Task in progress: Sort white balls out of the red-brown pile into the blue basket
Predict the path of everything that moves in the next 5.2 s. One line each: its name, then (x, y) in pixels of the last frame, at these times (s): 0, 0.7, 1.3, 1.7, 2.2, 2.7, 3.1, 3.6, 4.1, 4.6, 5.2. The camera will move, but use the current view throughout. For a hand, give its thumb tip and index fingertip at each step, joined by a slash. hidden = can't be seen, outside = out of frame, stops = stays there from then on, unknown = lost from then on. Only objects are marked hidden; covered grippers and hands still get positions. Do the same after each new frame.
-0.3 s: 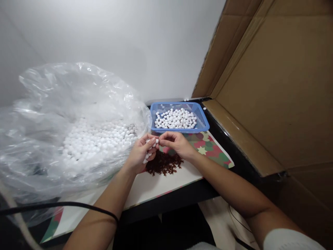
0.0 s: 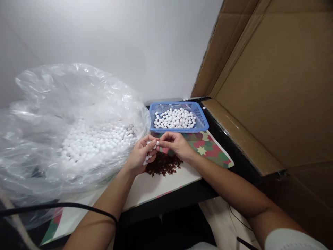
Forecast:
small white ball: (158, 143) (170, 143) (180, 143) stops
left hand: (158, 140)/(156, 144) (154, 137)/(159, 133) (158, 138)/(158, 140) (160, 140)/(161, 142) (160, 140)/(159, 141) (161, 141)/(159, 141) (160, 141)/(159, 141) (160, 141)/(158, 141) (163, 143)/(160, 144) stops
right hand: (159, 143)/(161, 143) (170, 137)/(171, 140) (183, 143)/(180, 145) (181, 154)/(179, 156) (170, 150)/(164, 149) (168, 151)/(166, 151) (168, 145)/(166, 145) (167, 148)/(166, 149) (163, 140)/(164, 140) (163, 140)/(162, 142) (161, 143)/(160, 143)

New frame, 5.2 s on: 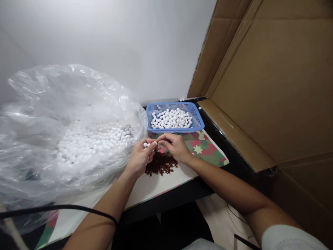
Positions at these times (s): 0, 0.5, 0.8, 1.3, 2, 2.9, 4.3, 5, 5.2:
handful of white balls: (147, 146) (146, 153) (147, 153) (149, 153) (150, 150) (140, 151) (152, 149) (149, 149) (148, 150)
left hand: (158, 142)/(156, 144) (152, 138)/(152, 145) (153, 141)/(153, 141) (154, 139)/(154, 145) (159, 141)/(154, 147) (143, 134)/(144, 138) (157, 145)/(157, 140) (158, 142)/(158, 143) (159, 142)/(159, 144)
right hand: (158, 142)/(157, 143) (170, 118)/(168, 116) (171, 150)/(169, 152) (160, 145)/(160, 144) (158, 147)/(159, 147) (160, 144)/(156, 135) (170, 154)/(166, 156) (161, 143)/(162, 142) (161, 144)/(161, 143)

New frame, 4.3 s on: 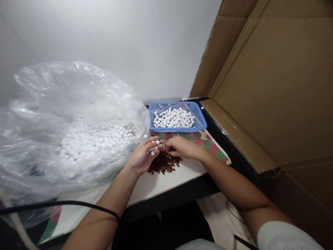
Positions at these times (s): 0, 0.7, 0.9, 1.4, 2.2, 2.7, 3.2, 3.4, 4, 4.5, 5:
small white ball: (158, 142) (160, 141) (160, 142) (160, 143) (160, 142) (179, 119) hidden hidden hidden hidden hidden
small white ball: hidden hidden hidden (175, 153) (175, 153) (175, 153) (176, 154) (173, 151) (165, 145) (160, 140) (161, 141)
left hand: (159, 143)/(159, 138) (161, 140)/(161, 142) (161, 140)/(162, 143) (162, 141)/(162, 144) (162, 142)/(161, 143) (157, 137)/(161, 137) (176, 152)/(176, 152) (177, 156)/(181, 158) (172, 150)/(173, 150) (163, 141)/(162, 139) (163, 140)/(161, 140)
right hand: (172, 153)/(168, 155) (164, 141)/(164, 141) (163, 143)/(163, 142) (162, 144)/(163, 143) (162, 142)/(163, 138) (177, 122)/(175, 120) (175, 146)/(172, 149) (174, 148)/(174, 152) (169, 136)/(169, 137) (164, 139)/(164, 137) (162, 139)/(162, 138)

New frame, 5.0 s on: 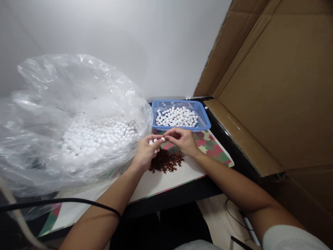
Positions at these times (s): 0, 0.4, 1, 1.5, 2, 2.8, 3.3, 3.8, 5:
handful of white balls: (153, 142) (153, 142) (151, 140) (142, 137) (149, 140) (151, 141) (150, 141) (150, 139) (153, 147)
left hand: (166, 138)/(164, 138) (164, 139)/(162, 139) (163, 134)/(160, 135) (145, 128)/(148, 129) (159, 132)/(159, 135) (165, 139)/(162, 139) (164, 137)/(159, 138) (161, 134)/(158, 133) (160, 138)/(160, 137)
right hand: (165, 137)/(165, 136) (165, 137)/(163, 136) (162, 138)/(165, 135) (162, 141)/(158, 141) (164, 144)/(163, 145) (165, 136)/(164, 135) (164, 136)/(161, 135) (161, 137)/(163, 133) (178, 142)/(176, 139)

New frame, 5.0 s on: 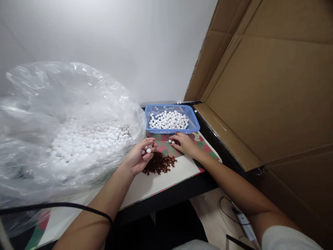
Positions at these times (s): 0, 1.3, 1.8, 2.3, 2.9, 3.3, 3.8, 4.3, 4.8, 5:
handful of white balls: (147, 150) (139, 145) (147, 147) (146, 146) (144, 144) (143, 143) (144, 145) (144, 145) (142, 145) (141, 144)
small white ball: hidden (142, 137) (155, 142) (155, 142) (157, 138) hidden hidden hidden hidden hidden
small white ball: hidden hidden hidden hidden hidden (147, 138) (154, 140) stops
left hand: (154, 141)/(154, 140) (142, 131)/(146, 135) (157, 141)/(156, 142) (158, 141)/(153, 144) (155, 137)/(152, 142) (151, 138)/(152, 133) (157, 141)/(154, 141) (158, 141)/(153, 142) (156, 141)/(151, 143) (156, 139)/(152, 141)
right hand: (172, 144)/(169, 142) (156, 149)/(152, 149) (159, 138)/(157, 138) (158, 141)/(155, 141) (157, 140)/(159, 138) (155, 150)/(152, 149) (159, 136)/(158, 136) (157, 139)/(156, 139) (155, 141)/(153, 141) (155, 142)/(154, 137)

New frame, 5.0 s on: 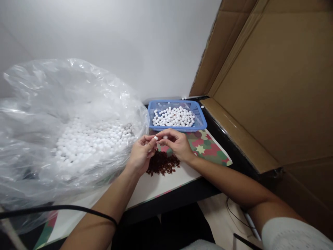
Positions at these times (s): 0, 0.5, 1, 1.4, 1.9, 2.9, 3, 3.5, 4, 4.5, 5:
small white ball: hidden hidden hidden (157, 140) (157, 140) (161, 127) hidden hidden hidden hidden hidden
small white ball: hidden hidden hidden hidden hidden hidden hidden hidden (149, 136) (156, 142) (156, 142)
left hand: (159, 139)/(154, 141) (148, 135)/(148, 138) (157, 138)/(153, 139) (160, 141)/(157, 140) (160, 141)/(157, 141) (152, 133)/(154, 141) (146, 130)/(149, 142) (148, 135)/(148, 131) (152, 136)/(152, 134) (161, 142)/(158, 143) (161, 142)/(157, 143)
right hand: (158, 141)/(157, 136) (157, 145)/(157, 145) (161, 138)/(161, 139) (161, 138)/(160, 138) (160, 140)/(158, 140) (164, 128)/(164, 126) (171, 120)/(170, 117) (156, 148)/(154, 148) (159, 144)/(158, 146) (160, 139)/(159, 139) (159, 140)/(158, 141)

